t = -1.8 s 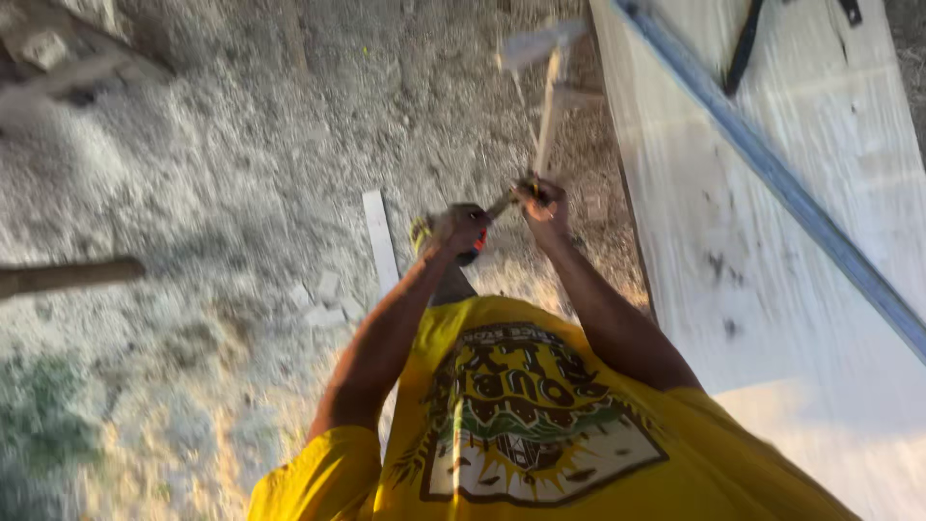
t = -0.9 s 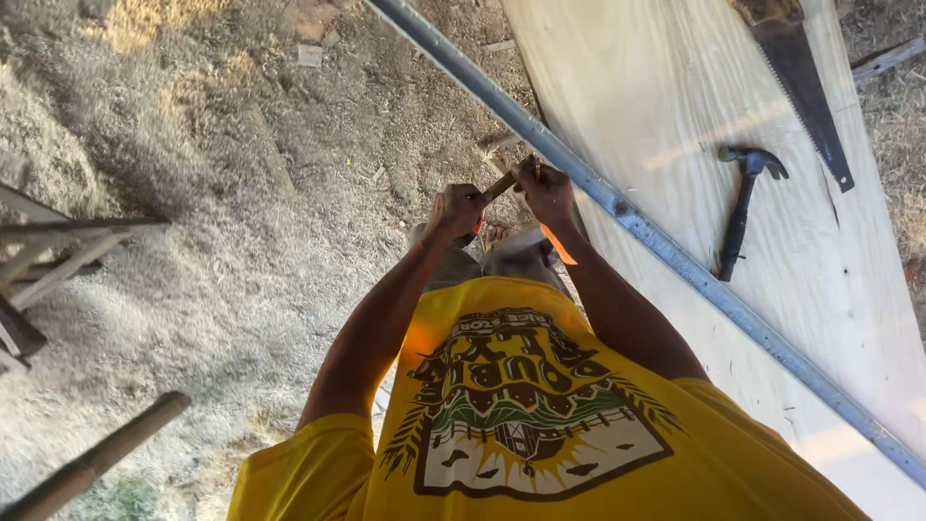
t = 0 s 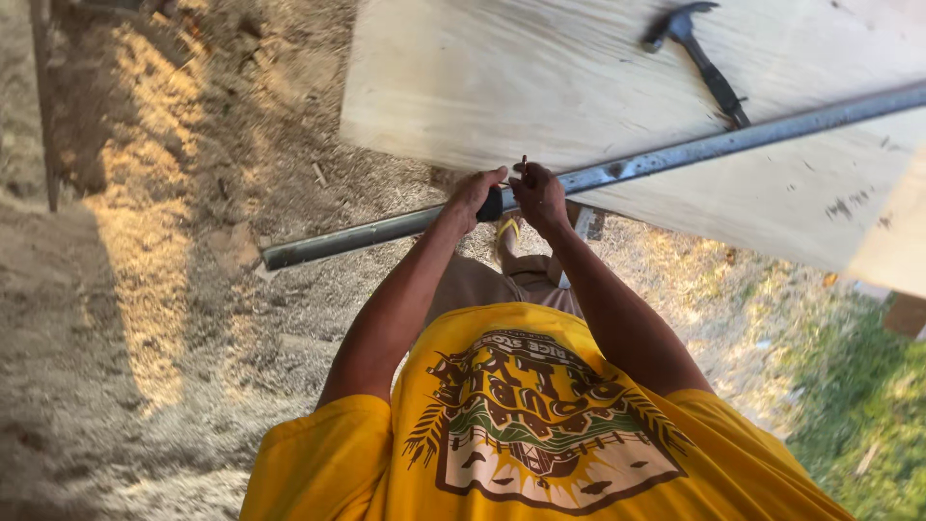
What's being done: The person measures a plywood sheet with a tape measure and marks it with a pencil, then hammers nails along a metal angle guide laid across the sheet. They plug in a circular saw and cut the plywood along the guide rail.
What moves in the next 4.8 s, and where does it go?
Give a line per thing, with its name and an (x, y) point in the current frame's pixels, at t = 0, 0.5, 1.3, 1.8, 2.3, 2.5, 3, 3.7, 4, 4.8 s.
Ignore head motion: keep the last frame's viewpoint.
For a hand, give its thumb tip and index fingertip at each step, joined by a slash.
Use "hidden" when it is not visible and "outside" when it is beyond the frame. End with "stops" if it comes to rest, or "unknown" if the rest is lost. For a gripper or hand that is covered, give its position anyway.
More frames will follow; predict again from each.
teal and black tape measure: (489, 204) (578, 127) (594, 53) stops
orange pencil: (524, 166) (609, 112) (634, 41) stops
claw hammer: (702, 61) (702, 61) (704, 73) (689, 110) (678, 174) (685, 177) (697, 189) (670, 200) (628, 196) (468, 134)
long metal angle guide: (637, 165) (637, 165) (637, 165) (637, 165) (676, 166) (675, 164) (696, 173) (677, 191) (638, 175) (558, 150)
left hand: (509, 162)/(506, 179) (607, 108)/(579, 107) (613, 97)/(612, 86) (610, 119)/(616, 109) (588, 202)/(593, 175) (594, 200)/(600, 169) (604, 195)/(619, 162) (563, 189)/(574, 153) (476, 155)/(475, 114) (373, 130)/(376, 81)
right hand: (506, 174)/(513, 162) (609, 108)/(613, 103) (676, 69)/(704, 46) (675, 101)/(691, 98) (661, 176)/(662, 151) (679, 175)/(672, 149) (691, 176)/(693, 157) (668, 193)/(666, 172) (621, 189)/(628, 169) (443, 136)/(476, 98)

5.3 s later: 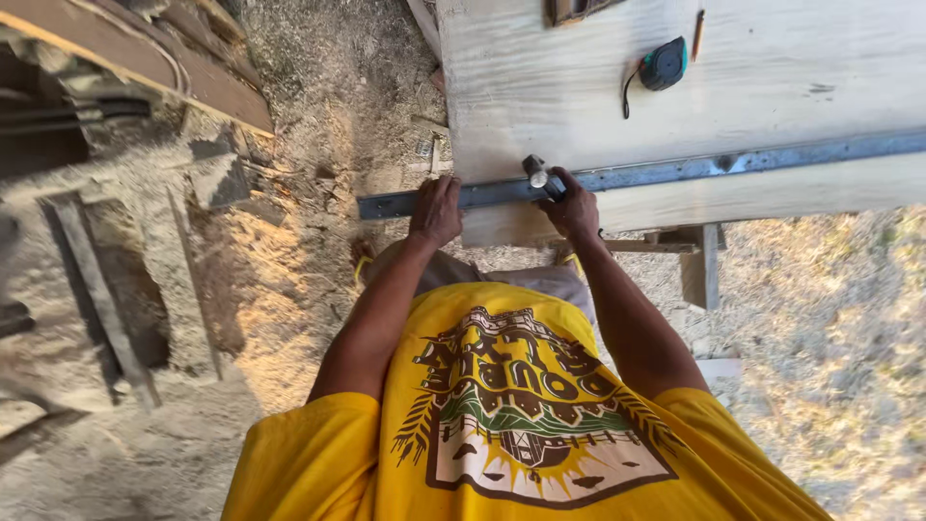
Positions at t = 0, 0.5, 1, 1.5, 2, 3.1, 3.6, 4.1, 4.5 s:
claw hammer: (554, 188) (559, 187) (561, 180) (559, 186) (556, 185) (560, 178) (537, 177) (525, 178) (523, 178)
long metal angle guide: (644, 172) (642, 166) (642, 157) (630, 161) (632, 158) (627, 167) (617, 169) stops
left hand: (467, 209)/(463, 173) (468, 197)/(460, 162) (467, 193)/(465, 158) (470, 195)/(461, 158) (462, 195)/(441, 152) (471, 202)/(458, 163) (467, 202)/(454, 162) (464, 206)/(452, 167) (475, 203)/(466, 168)
right hand: (524, 197)/(543, 154) (537, 182)/(549, 144) (533, 178)/(547, 141) (528, 180)/(549, 141) (528, 176)/(554, 134) (527, 188)/(554, 147) (504, 190)/(530, 146) (495, 193)/(519, 147) (493, 196)/(516, 152)

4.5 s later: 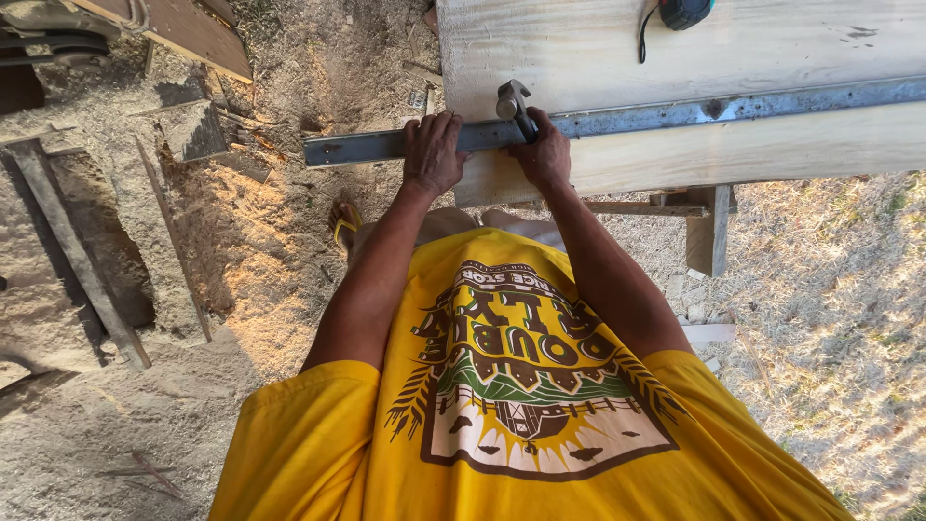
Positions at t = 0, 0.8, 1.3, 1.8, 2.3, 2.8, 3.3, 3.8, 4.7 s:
claw hammer: (527, 126) (533, 128) (544, 125) (538, 127) (536, 126) (535, 126) (535, 128) (535, 127) (512, 159)
left hand: (472, 155)/(463, 114) (473, 157)/(464, 118) (473, 157)/(462, 118) (459, 126)/(464, 98) (471, 114)/(473, 107) (475, 126)/(479, 119) stops
right hand: (493, 146)/(520, 95) (491, 146)/(522, 93) (505, 137)/(530, 96) (506, 138)/(532, 91) (506, 136)/(533, 89) (506, 138)/(532, 92) (506, 140)/(530, 94) (505, 138)/(534, 94) (503, 165)/(513, 135)

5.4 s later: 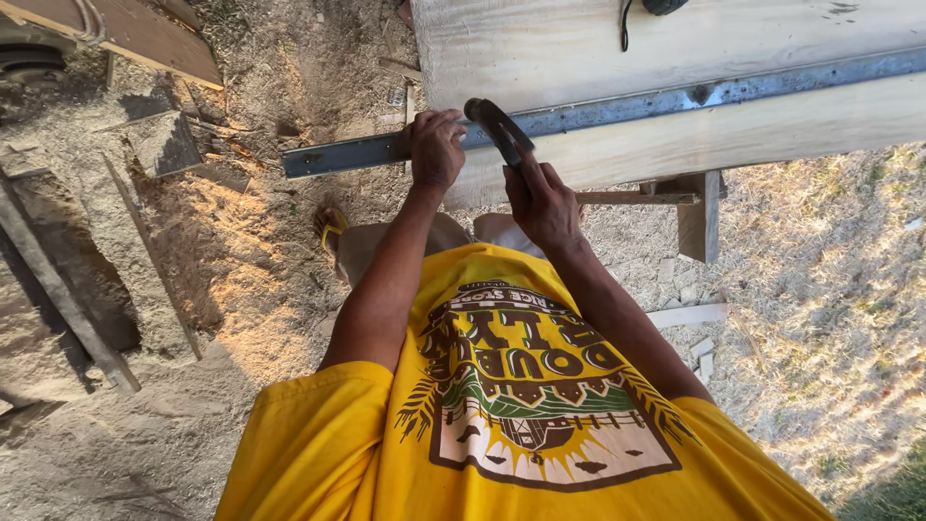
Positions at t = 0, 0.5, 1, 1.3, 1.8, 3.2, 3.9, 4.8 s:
claw hammer: (515, 156) (517, 158) (518, 166) (505, 162) (638, 174) outside outside outside
left hand: (460, 130)/(470, 128) (454, 132)/(465, 121) (452, 133)/(455, 108) (452, 134)/(453, 106) (614, 136)/(619, 121) outside outside outside
right hand: (506, 173)/(517, 138) (505, 169)/(516, 146) (499, 174)/(507, 150) (494, 165)/(505, 138) (634, 171)/(636, 169) outside outside outside

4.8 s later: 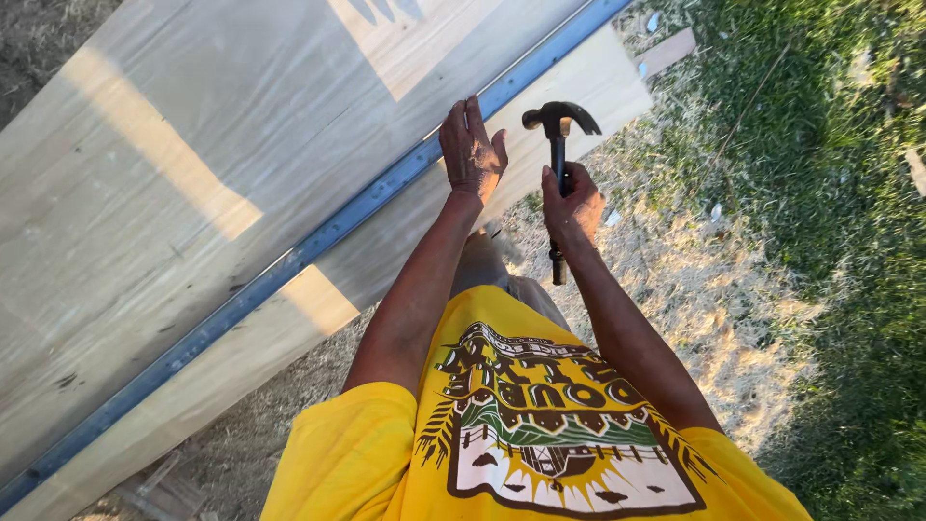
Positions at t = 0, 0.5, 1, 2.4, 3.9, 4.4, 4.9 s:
claw hammer: (558, 171) (603, 134) (605, 123) (599, 112) (624, 87) (596, 95) (573, 108)
long metal angle guide: (326, 236) (379, 193) (413, 173) (422, 167) (439, 142) (420, 151) (405, 165)
left hand: (506, 127)/(470, 86) (512, 105)/(489, 67) (506, 117)/(491, 79) (510, 118)/(491, 80) (509, 70)/(509, 62) (464, 102)/(462, 96) (427, 137)/(425, 127)
right hand: (546, 170)/(558, 172) (590, 133)/(599, 137) (594, 127)/(602, 129) (587, 117)/(597, 115) (611, 92)/(621, 88) (584, 103)/(593, 93) (563, 117)/(572, 107)

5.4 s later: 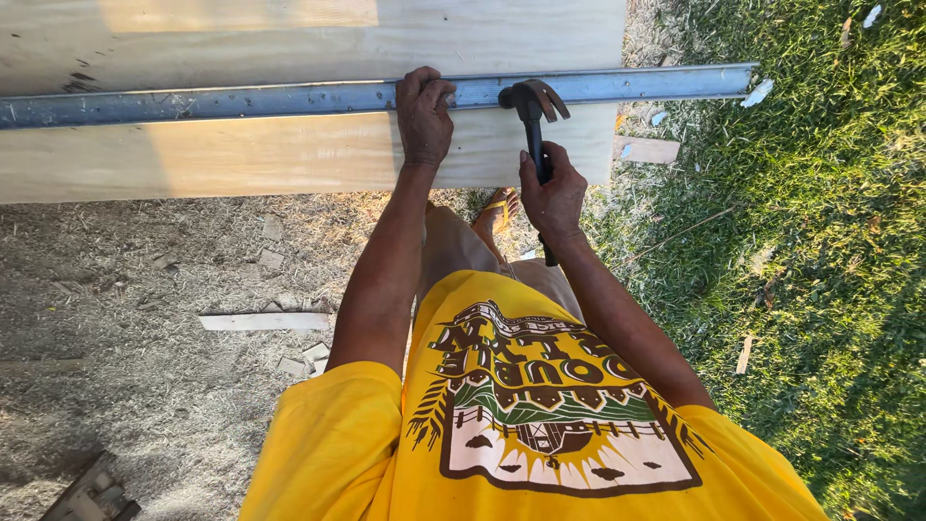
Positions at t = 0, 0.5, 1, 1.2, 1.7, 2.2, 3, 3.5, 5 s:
claw hammer: (537, 151) (519, 143) (503, 136) (508, 135) (509, 135) (516, 135) (309, 127) (341, 168) (152, 117)
long metal angle guide: (373, 97) (363, 94) (340, 91) (333, 89) (341, 87) outside stops
left hand: (445, 95)/(452, 84) (456, 99)/(459, 89) (455, 95)/(463, 85) (458, 93)/(464, 86) (460, 94)/(468, 88) (450, 98)/(459, 77) (248, 105)/(229, 81) (316, 158)/(307, 124) outside
right hand: (524, 155)/(537, 149) (509, 148)/(520, 142) (494, 144)/(505, 133) (499, 149)/(512, 129) (502, 151)/(514, 133) (508, 149)/(520, 134) (302, 141)/(320, 135) (329, 176)/(349, 182) (133, 118)/(159, 126)

